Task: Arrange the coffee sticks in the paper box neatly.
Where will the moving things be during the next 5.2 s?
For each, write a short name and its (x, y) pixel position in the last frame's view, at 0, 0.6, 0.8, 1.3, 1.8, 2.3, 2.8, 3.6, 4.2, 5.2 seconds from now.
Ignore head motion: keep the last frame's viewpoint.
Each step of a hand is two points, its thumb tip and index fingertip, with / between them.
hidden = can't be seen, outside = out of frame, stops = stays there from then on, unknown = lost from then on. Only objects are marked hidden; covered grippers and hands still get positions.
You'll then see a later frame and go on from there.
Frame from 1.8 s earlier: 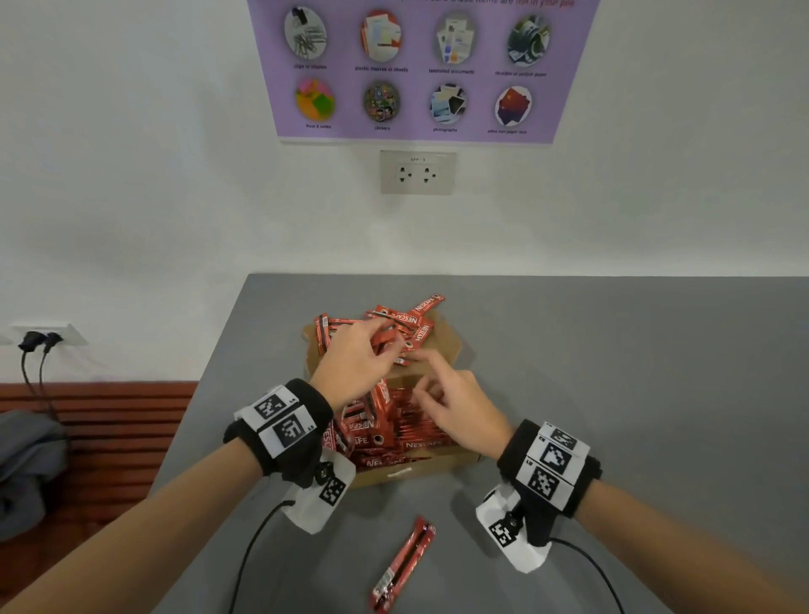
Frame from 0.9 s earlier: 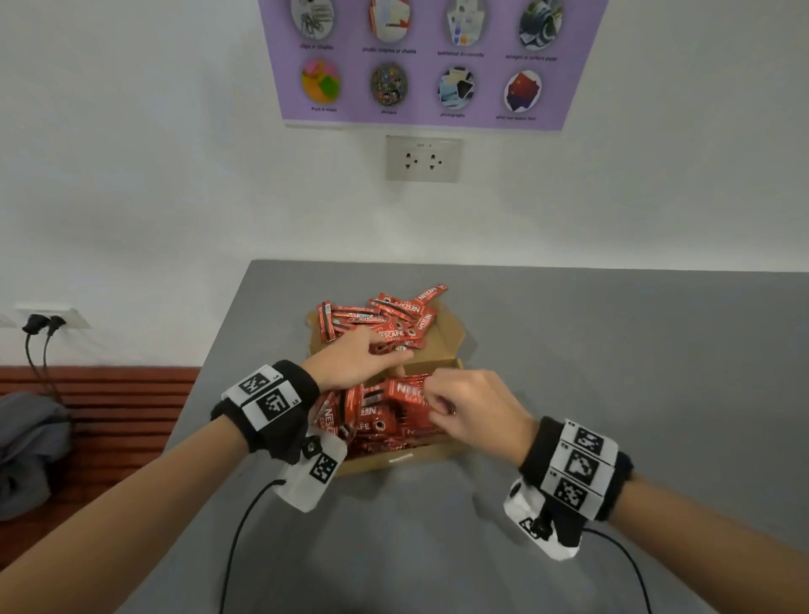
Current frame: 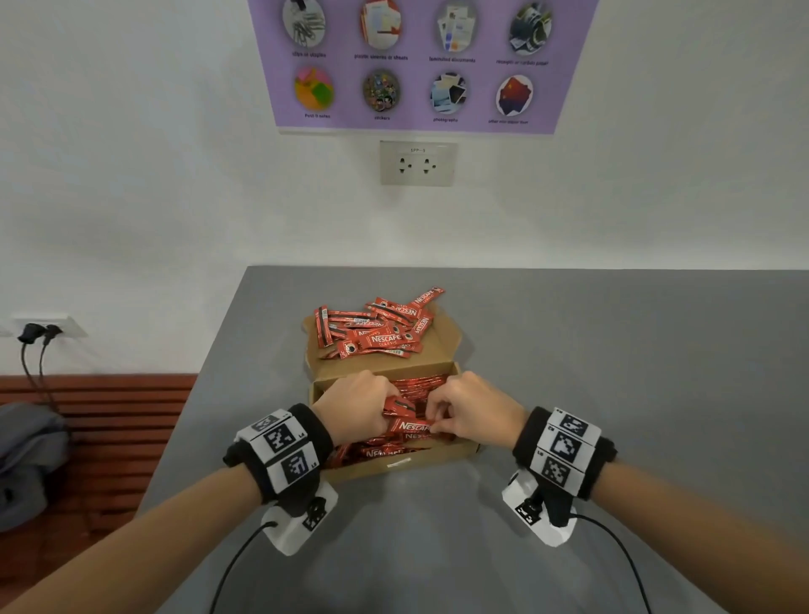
bunch of red Nescafe coffee sticks: (407, 418) (408, 422) (407, 422) (416, 421) (414, 427) (409, 413) (406, 409) (401, 349) (408, 344) (403, 356)
left hand: (396, 414)/(404, 409) (398, 442)/(389, 434) (404, 430)/(395, 425) (408, 429)/(398, 417) (407, 435)/(399, 415) (416, 420)/(413, 401) (412, 413)/(412, 401) (394, 311)/(397, 334) (410, 335)/(400, 346) (386, 338)/(395, 346)
right hand: (430, 428)/(429, 421) (438, 424)/(440, 426) (435, 434)/(437, 419) (460, 427)/(458, 421) (465, 422)/(461, 430) (464, 425)/(461, 431) (458, 427)/(458, 426) (409, 371)/(408, 367) (436, 337)/(445, 348) (425, 366)/(436, 364)

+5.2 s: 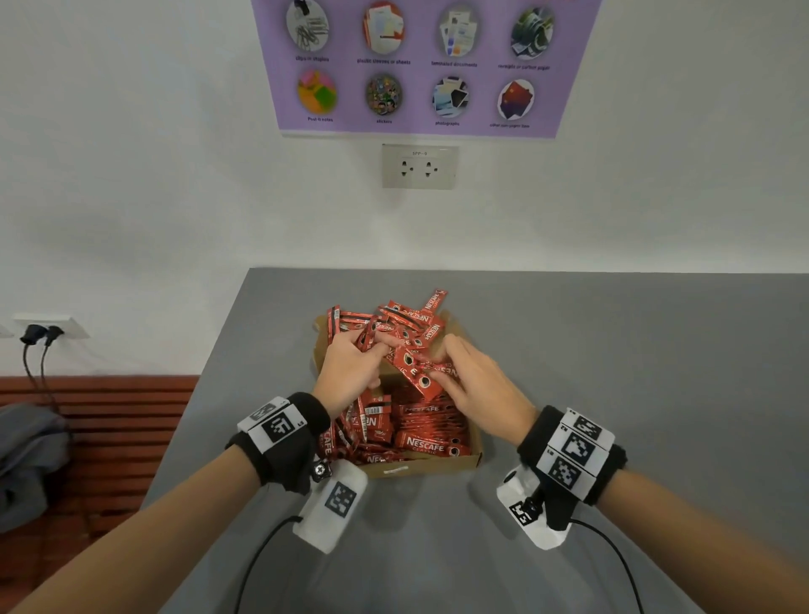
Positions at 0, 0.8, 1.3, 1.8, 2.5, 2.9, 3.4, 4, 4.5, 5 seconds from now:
bunch of red Nescafe coffee sticks: (404, 358) (404, 364) (416, 345) (415, 362) (414, 350) (415, 336) (413, 347) (414, 422) (410, 428) (402, 427)
left hand: (388, 340)/(397, 348) (405, 343)/(389, 360) (399, 320)/(396, 338) (409, 343)/(414, 349) (408, 334)/(411, 320) (407, 339)/(408, 342) (407, 331)/(406, 340) (397, 431)/(413, 416) (408, 434)/(409, 420) (400, 435)/(389, 442)
right hand: (426, 369)/(437, 366) (433, 355)/(438, 344) (437, 328)/(429, 347) (452, 334)/(435, 333) (431, 352)/(428, 364) (439, 351)/(444, 366) (427, 364)/(426, 371) (446, 446)/(449, 442) (434, 452)/(440, 437) (434, 442)/(433, 440)

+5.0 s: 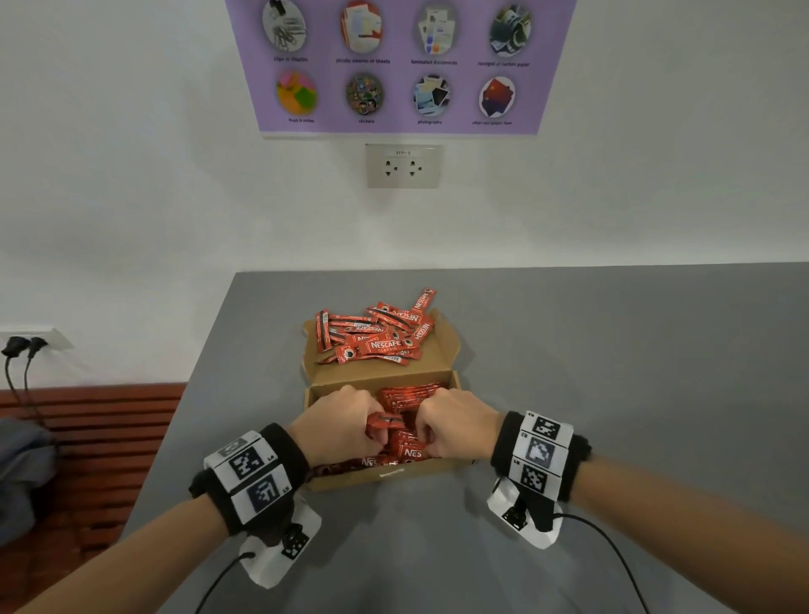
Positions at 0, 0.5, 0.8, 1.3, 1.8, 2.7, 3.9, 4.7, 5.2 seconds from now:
bunch of red Nescafe coffee sticks: (392, 428) (374, 459) (368, 463) (413, 439) (417, 436) (377, 363) (394, 365) (423, 429) (424, 428)
left hand: (390, 436)/(379, 444) (381, 450)/(382, 455) (373, 454)/(370, 458) (413, 444)/(406, 437) (415, 447)/(416, 422) (383, 311)/(391, 326) (409, 358)/(401, 372) (417, 444)/(404, 450) (427, 443)/(413, 445)
right hand: (425, 442)/(424, 440) (437, 439)/(431, 442) (437, 437)/(428, 445) (429, 439)/(433, 441) (455, 432)/(445, 421) (379, 376)/(388, 372) (407, 368)/(404, 345) (441, 452)/(441, 439) (444, 435)/(445, 436)

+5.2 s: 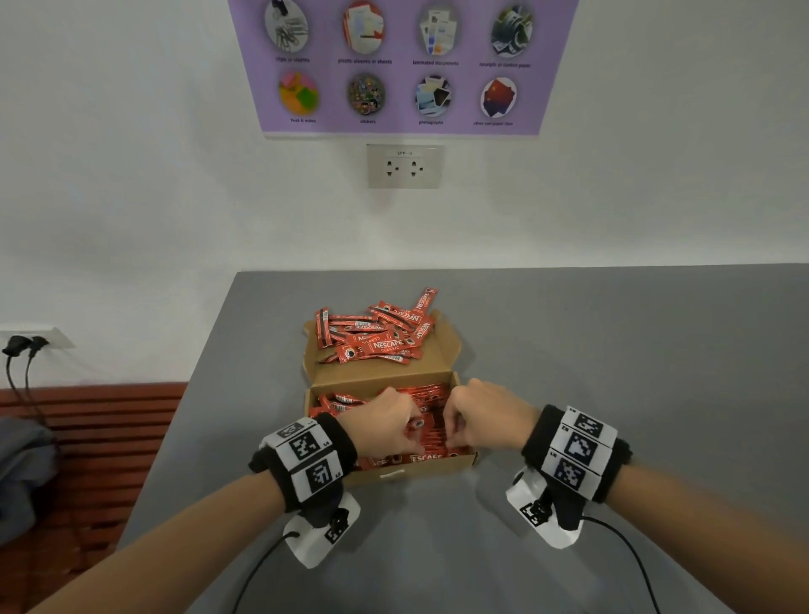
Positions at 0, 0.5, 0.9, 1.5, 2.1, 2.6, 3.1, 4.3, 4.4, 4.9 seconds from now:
bunch of red Nescafe coffee sticks: (425, 428) (385, 356) hidden hidden hidden hidden hidden hidden hidden hidden
red Nescafe coffee stick: hidden hidden (416, 361) (418, 388) (423, 426) (409, 442) hidden hidden hidden hidden
red Nescafe coffee stick: hidden hidden hidden hidden hidden hidden hidden (376, 423) (378, 417) (408, 419)
left hand: (428, 443)/(414, 445) (412, 340)/(407, 364) (415, 390)/(407, 395) (395, 386)/(395, 392) (403, 448)/(398, 438) (387, 454)/(389, 455) (370, 445)/(371, 449) (384, 431)/(369, 431) (385, 424)/(367, 421) (410, 422)/(401, 411)
right hand: (445, 435)/(446, 436) (393, 383)/(401, 382) (409, 374)/(409, 363) (446, 383)/(440, 381) (434, 433)/(437, 430) (437, 443)/(438, 449) (430, 453)/(426, 457) (378, 440)/(381, 434) (378, 435)/(381, 429) (411, 415)/(410, 412)

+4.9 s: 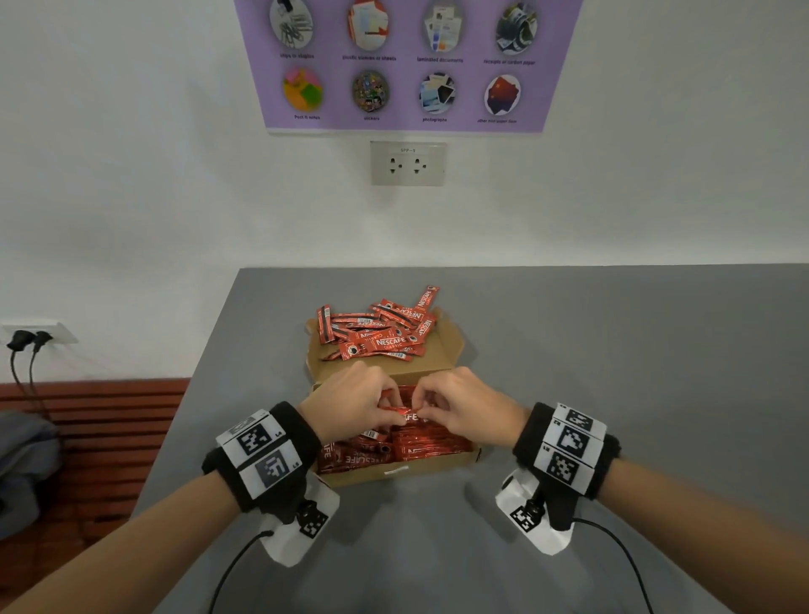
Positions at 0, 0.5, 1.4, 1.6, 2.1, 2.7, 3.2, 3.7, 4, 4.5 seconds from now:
red Nescafe coffee stick: (410, 415) (426, 427) (425, 451) (421, 455) (422, 453) hidden hidden hidden hidden hidden
left hand: (412, 418)/(403, 407) (417, 425)/(414, 424) (406, 449)/(402, 451) (401, 445)/(411, 448) (410, 452)/(407, 460) (413, 457)/(412, 453) (413, 446)/(411, 449) (352, 395)/(368, 388) (371, 430)/(379, 388) (365, 432)/(367, 399)
right hand: (413, 411)/(412, 408) (440, 429)/(439, 422) (435, 448)/(434, 447) (443, 448)/(437, 455) (436, 454)/(437, 456) (450, 462)/(442, 450) (438, 467)/(433, 448) (440, 397)/(437, 403) (398, 413)/(393, 406) (376, 431)/(377, 398)

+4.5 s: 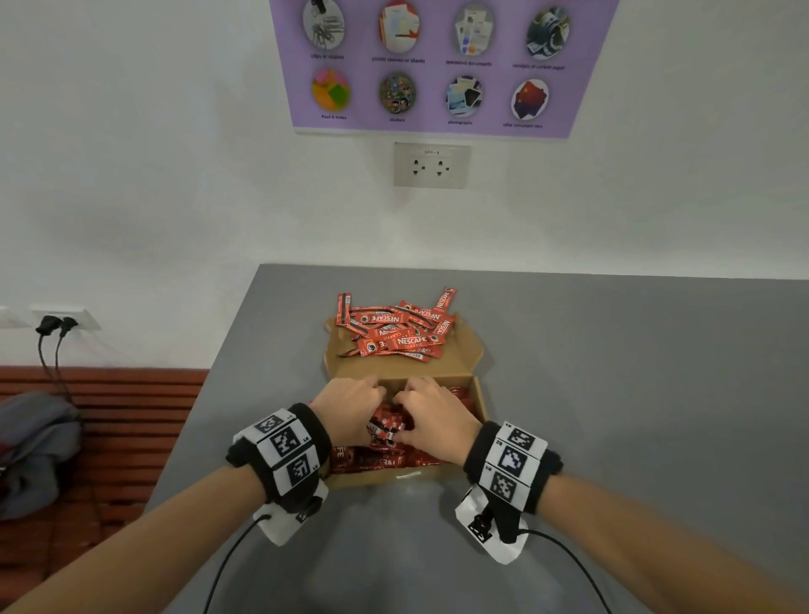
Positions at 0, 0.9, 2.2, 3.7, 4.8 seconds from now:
bunch of red Nescafe coffee sticks: (388, 424) (394, 341) (439, 429) (441, 426) hidden
left hand: (378, 431)/(381, 399) (402, 339)/(404, 336) (458, 372)/(450, 357) (414, 410)/(414, 411) (371, 371)/(375, 375)
right hand: (389, 431)/(392, 398) (381, 387)/(396, 330) (452, 409)/(458, 391) (476, 396)/(468, 381) (372, 456)/(378, 401)

